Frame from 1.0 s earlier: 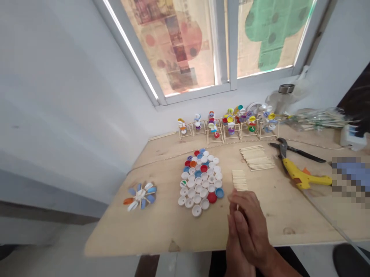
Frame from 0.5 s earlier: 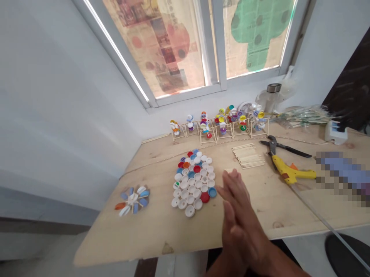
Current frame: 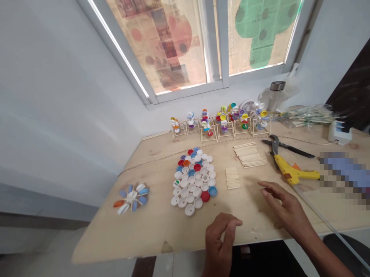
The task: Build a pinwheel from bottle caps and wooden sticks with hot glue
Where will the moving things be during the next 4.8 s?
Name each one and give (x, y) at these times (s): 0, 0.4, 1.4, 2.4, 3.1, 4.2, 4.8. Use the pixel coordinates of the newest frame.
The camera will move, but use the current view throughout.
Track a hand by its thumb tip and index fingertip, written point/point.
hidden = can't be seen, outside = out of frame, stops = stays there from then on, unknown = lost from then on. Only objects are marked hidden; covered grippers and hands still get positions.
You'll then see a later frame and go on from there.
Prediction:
white bottle cap: (190, 210) (190, 210) (190, 210) (190, 210) (191, 215) (181, 217) (180, 219)
white bottle cap: (182, 203) (182, 203) (182, 203) (182, 203) (182, 203) (182, 203) (188, 209)
left hand: (233, 224)/(244, 228) (225, 225)/(232, 229) (225, 224)/(233, 227) (193, 222)/(193, 215) (193, 220)/(188, 208) (183, 219)/(182, 209) (190, 216)/(193, 216)
right hand: (263, 191)/(259, 185) (267, 187)/(263, 183) (255, 163)/(255, 167) (235, 215)/(232, 208) (238, 216)/(233, 207) (238, 217)/(233, 210) (238, 217)/(233, 210)

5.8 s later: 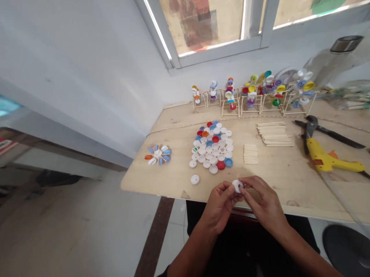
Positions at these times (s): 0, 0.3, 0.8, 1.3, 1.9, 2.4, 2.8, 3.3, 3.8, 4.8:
white bottle cap: (237, 186) (238, 187) (241, 191) (243, 190) (240, 192) (198, 185) (204, 170) (206, 166) (207, 163) (207, 163)
left hand: (235, 187)/(235, 193) (235, 188)/(234, 192) (239, 190)/(239, 196) (241, 189)/(240, 196) (240, 192)/(239, 196) (198, 189)/(200, 181) (202, 176)/(207, 168) (211, 158)/(215, 150) (222, 179)/(228, 176) (237, 192)/(244, 190)
right hand: (243, 190)/(239, 183) (244, 189)/(239, 185) (247, 193)/(243, 189) (249, 193)/(245, 187) (255, 186)/(251, 183) (273, 180)/(270, 178) (271, 182)/(268, 180) (269, 183)/(266, 181) (277, 172)/(272, 170) (277, 146)/(280, 150)

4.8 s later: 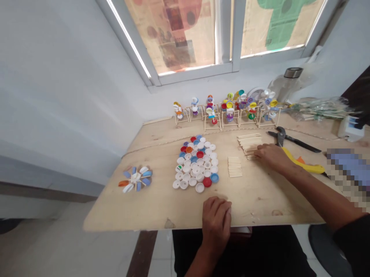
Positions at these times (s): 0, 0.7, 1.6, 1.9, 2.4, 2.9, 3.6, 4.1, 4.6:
small bunch of wooden sticks: (254, 154) (243, 196) (241, 195) (243, 195) (243, 195) stops
left hand: (226, 211)/(233, 206) (242, 206)/(244, 205) (242, 200)/(243, 209) (245, 198)/(244, 206) (246, 197)/(244, 203) (248, 199)/(246, 206) (248, 202)/(246, 209) stops
right hand: (258, 156)/(260, 160) (238, 198)/(238, 197) (238, 194)/(235, 195) (238, 192)/(237, 192) (239, 191)/(237, 192) (238, 192)/(236, 191) (238, 195)/(244, 201) (240, 191)/(248, 200) (240, 195)/(245, 199)

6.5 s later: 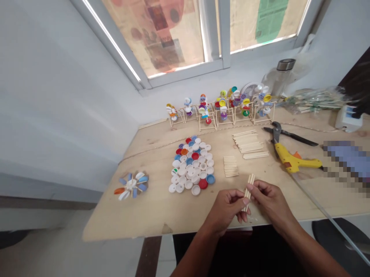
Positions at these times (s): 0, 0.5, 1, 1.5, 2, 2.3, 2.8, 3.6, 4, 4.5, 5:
small bunch of wooden sticks: (248, 192) (265, 180) (266, 180) (265, 179) (266, 179) (266, 178) (259, 181) (252, 186) (256, 154) (255, 153) (256, 158)
thin wooden stick: hidden hidden hidden hidden hidden hidden hidden hidden (234, 193) (236, 201) (235, 196)
thin wooden stick: hidden hidden hidden hidden hidden hidden hidden hidden (236, 193) (237, 201) (237, 195)
left hand: (252, 198)/(250, 204) (247, 179)/(247, 186) (252, 151)/(251, 151) (252, 152)/(254, 154) (253, 153)/(255, 154) (256, 162)/(257, 163) (260, 181)/(255, 183) (255, 188)/(251, 189) (240, 194)/(233, 193) (242, 202)/(234, 201) (240, 197)/(234, 196)
right hand: (246, 188)/(253, 199) (263, 174)/(266, 187) (265, 175)/(266, 186) (265, 175)/(266, 186) (264, 175)/(265, 185) (266, 174)/(266, 184) (257, 178)/(258, 187) (254, 183)/(252, 194) (258, 150)/(255, 153) (253, 149)/(253, 151) (242, 178)/(240, 181)

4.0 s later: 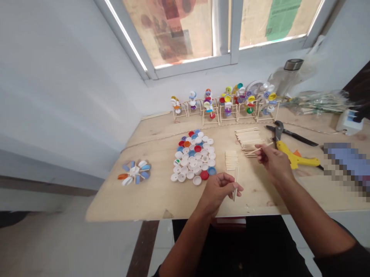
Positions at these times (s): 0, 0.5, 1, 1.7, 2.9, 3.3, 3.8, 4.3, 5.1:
thin wooden stick: (235, 183) (236, 191) (235, 186) (237, 182) (238, 191) (230, 187) stops
thin wooden stick: (236, 183) (238, 191) (238, 186) (239, 182) (240, 190) (243, 186) (241, 187) (240, 188) (241, 190)
left hand: (241, 184)/(234, 184) (242, 192)/(234, 191) (241, 187)/(234, 186) (239, 186)/(242, 184) (243, 191)/(242, 195) (229, 189)/(232, 191) (230, 190)/(232, 189) (229, 188)/(232, 186) (228, 188)/(232, 185)
right hand: (260, 145)/(256, 148) (254, 145)/(254, 147) (244, 170)/(241, 173) (239, 184)/(236, 183) (239, 187)/(239, 188) (242, 186)/(243, 189) (239, 185)/(241, 186) (240, 189)/(240, 188) (300, 166)/(300, 154)

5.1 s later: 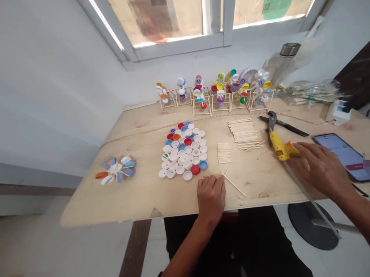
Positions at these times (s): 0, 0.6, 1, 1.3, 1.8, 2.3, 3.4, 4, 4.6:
yellow hot glue gun: (283, 148) (300, 134) (282, 161) (259, 176) (252, 180) (252, 180) (282, 162) (287, 134) (278, 131)
right hand: (293, 158)/(293, 146) (297, 144)/(296, 135) (277, 166)/(275, 166) (253, 182)/(254, 185) (248, 186)/(253, 188) (248, 186)/(252, 188) (269, 172)/(264, 168) (291, 136)/(289, 133) (283, 137)/(284, 124)

